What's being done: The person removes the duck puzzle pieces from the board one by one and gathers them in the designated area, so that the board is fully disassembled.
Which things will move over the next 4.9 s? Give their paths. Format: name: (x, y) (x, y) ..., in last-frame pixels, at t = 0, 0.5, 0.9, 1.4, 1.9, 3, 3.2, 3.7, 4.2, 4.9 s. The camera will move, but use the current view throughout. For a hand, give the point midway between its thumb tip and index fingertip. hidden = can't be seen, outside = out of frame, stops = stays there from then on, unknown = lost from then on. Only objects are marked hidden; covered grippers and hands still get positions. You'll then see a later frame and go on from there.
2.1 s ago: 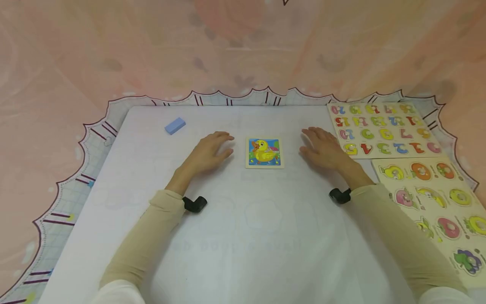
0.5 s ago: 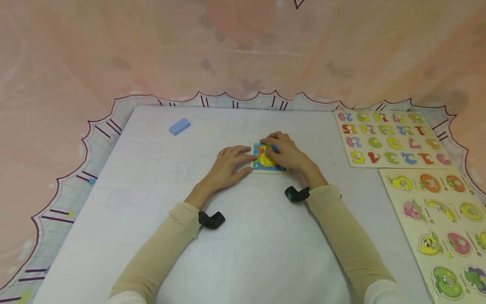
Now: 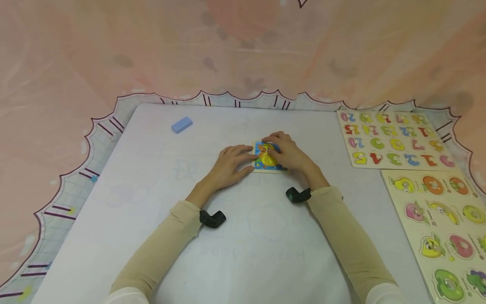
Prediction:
blue puzzle piece with orange beak: (260, 147) (260, 146) (266, 145) (280, 145) (293, 146) stops
right hand: (260, 146) (258, 144) (263, 141) (276, 139) (289, 141) (291, 144) (290, 142) (274, 145) (261, 149) (262, 147)

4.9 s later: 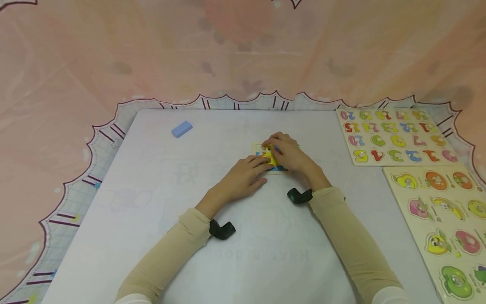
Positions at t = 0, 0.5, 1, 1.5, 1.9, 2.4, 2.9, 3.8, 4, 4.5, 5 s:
yellow duck head puzzle piece: (269, 149) (272, 148) (287, 145) (299, 146) (307, 147) stops
right hand: (262, 148) (266, 143) (282, 141) (295, 140) (303, 143) (303, 144) (300, 142) (281, 145) (277, 147) (271, 151) (275, 149)

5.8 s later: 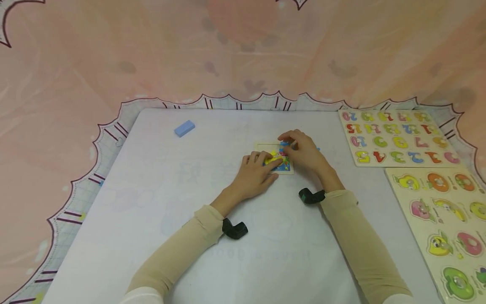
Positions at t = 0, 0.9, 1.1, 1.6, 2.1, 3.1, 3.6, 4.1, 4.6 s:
blue corner puzzle piece: (285, 146) (294, 144) (297, 143) (306, 143) (315, 145) (322, 149) stops
left hand: (275, 167) (275, 167) (275, 167) (275, 167) (275, 167) (267, 160) (256, 153) unknown
right hand: (276, 144) (286, 141) (290, 140) (300, 138) (310, 139) (317, 145) (306, 139) (269, 151) (264, 154)

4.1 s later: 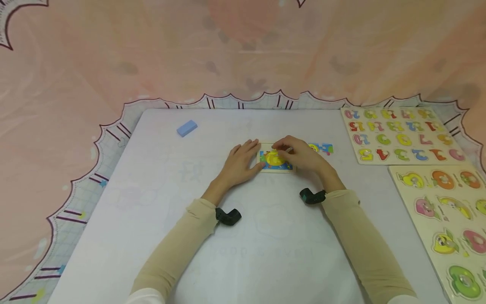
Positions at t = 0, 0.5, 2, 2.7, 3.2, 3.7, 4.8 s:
blue and yellow duck chest puzzle piece: (265, 156) (265, 157) (275, 151) (292, 155) (299, 158) (301, 158) hidden
right hand: (271, 150) (266, 153) (274, 148) (291, 150) (297, 152) (298, 154) (274, 151)

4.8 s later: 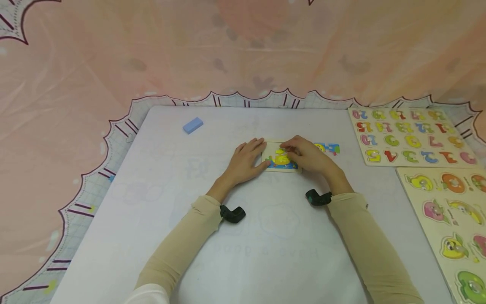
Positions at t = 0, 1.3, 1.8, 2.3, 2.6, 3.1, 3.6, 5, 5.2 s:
yellow duck body puzzle piece: (281, 155) (284, 152) (296, 153) (308, 154) (313, 157) (319, 158) (319, 159) hidden hidden
right hand: (279, 150) (281, 146) (293, 144) (305, 147) (309, 149) (313, 151) (313, 152) (285, 154) (285, 154)

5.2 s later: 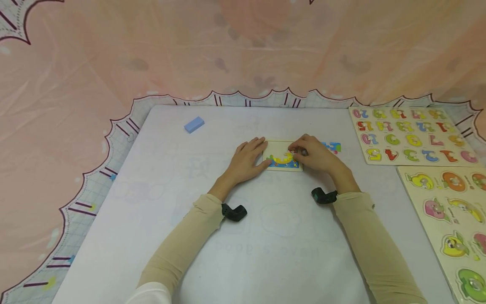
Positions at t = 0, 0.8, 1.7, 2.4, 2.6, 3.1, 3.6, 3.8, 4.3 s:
pink and yellow duck tail puzzle piece: (292, 155) (292, 154) (294, 151) (313, 150) (315, 149) (327, 151) (334, 156) stops
right hand: (286, 153) (286, 150) (291, 147) (306, 145) (310, 145) (319, 147) (326, 151) stops

